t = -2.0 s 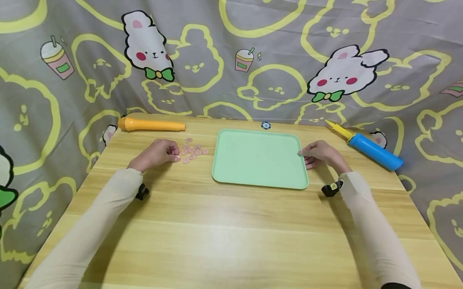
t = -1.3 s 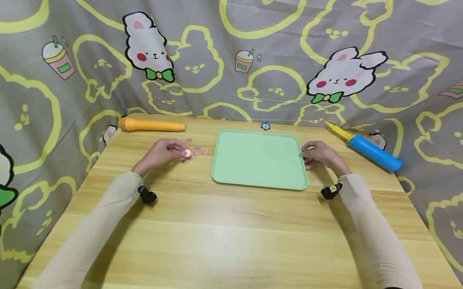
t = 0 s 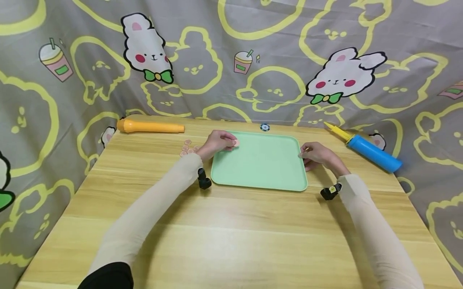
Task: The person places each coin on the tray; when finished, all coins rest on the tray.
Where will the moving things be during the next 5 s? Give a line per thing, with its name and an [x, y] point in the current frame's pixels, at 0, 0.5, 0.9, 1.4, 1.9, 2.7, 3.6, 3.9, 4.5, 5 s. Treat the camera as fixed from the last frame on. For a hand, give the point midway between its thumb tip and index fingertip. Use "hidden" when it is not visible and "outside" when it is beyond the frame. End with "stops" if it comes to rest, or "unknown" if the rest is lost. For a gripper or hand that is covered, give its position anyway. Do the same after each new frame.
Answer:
pink coin: [187, 142] [187, 142] [187, 142] [187, 142] [187, 142] [187, 142] [187, 142] [187, 142] [185, 143] [199, 142]
left hand: [236, 142] [242, 141] [240, 141] [240, 140] [238, 140] [216, 128] [189, 140] [186, 143] stops

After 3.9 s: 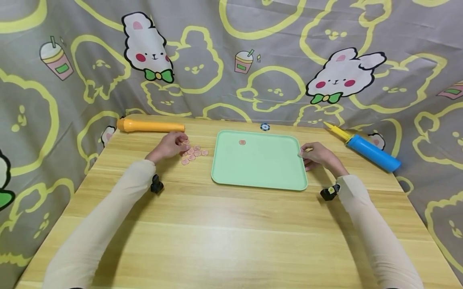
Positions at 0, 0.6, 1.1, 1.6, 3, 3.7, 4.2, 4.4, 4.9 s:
pink coin: hidden hidden [186, 147] [187, 147] [196, 135] [218, 136] [230, 141] [236, 144] [239, 148]
pink coin: [187, 142] [186, 142] [200, 142] stops
left hand: [187, 142] [183, 142] [185, 142] [189, 144] [195, 133] [218, 135] [231, 139] [236, 142] [241, 147]

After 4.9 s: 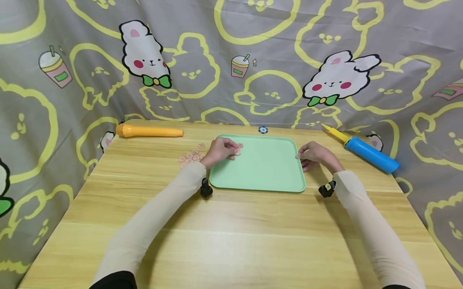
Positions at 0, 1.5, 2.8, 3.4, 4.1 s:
left hand: [238, 150] [238, 150] [207, 133] [202, 146] [202, 145]

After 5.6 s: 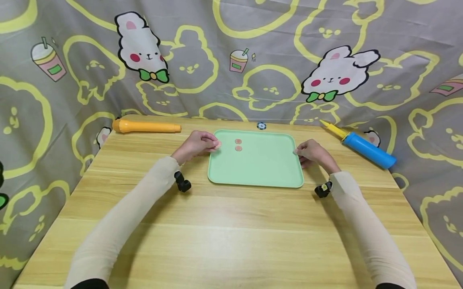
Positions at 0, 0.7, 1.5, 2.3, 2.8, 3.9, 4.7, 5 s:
pink coin: [218, 144] [235, 152] [238, 155] stops
left hand: [218, 142] [235, 151] [236, 155] [236, 153] [215, 134] [182, 139] [180, 153] [178, 154]

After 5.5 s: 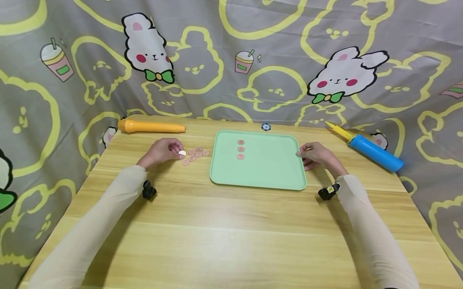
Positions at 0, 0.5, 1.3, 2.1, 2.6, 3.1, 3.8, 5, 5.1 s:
pink coin: [182, 153] [182, 152] [187, 148] [212, 146] [224, 151] [236, 159] [238, 163] stops
left hand: [182, 155] [181, 154] [188, 145] [212, 144] [225, 150] [236, 157] [238, 163] [236, 159] [236, 158]

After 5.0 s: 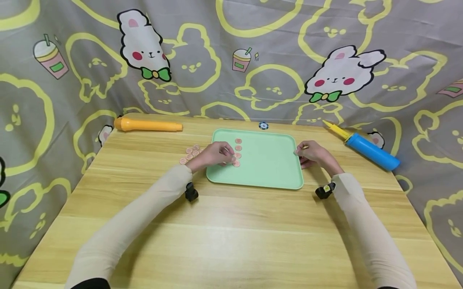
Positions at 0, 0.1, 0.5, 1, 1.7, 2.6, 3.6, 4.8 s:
left hand: [233, 158] [233, 156] [232, 146] [212, 134] [190, 137] [189, 148] stops

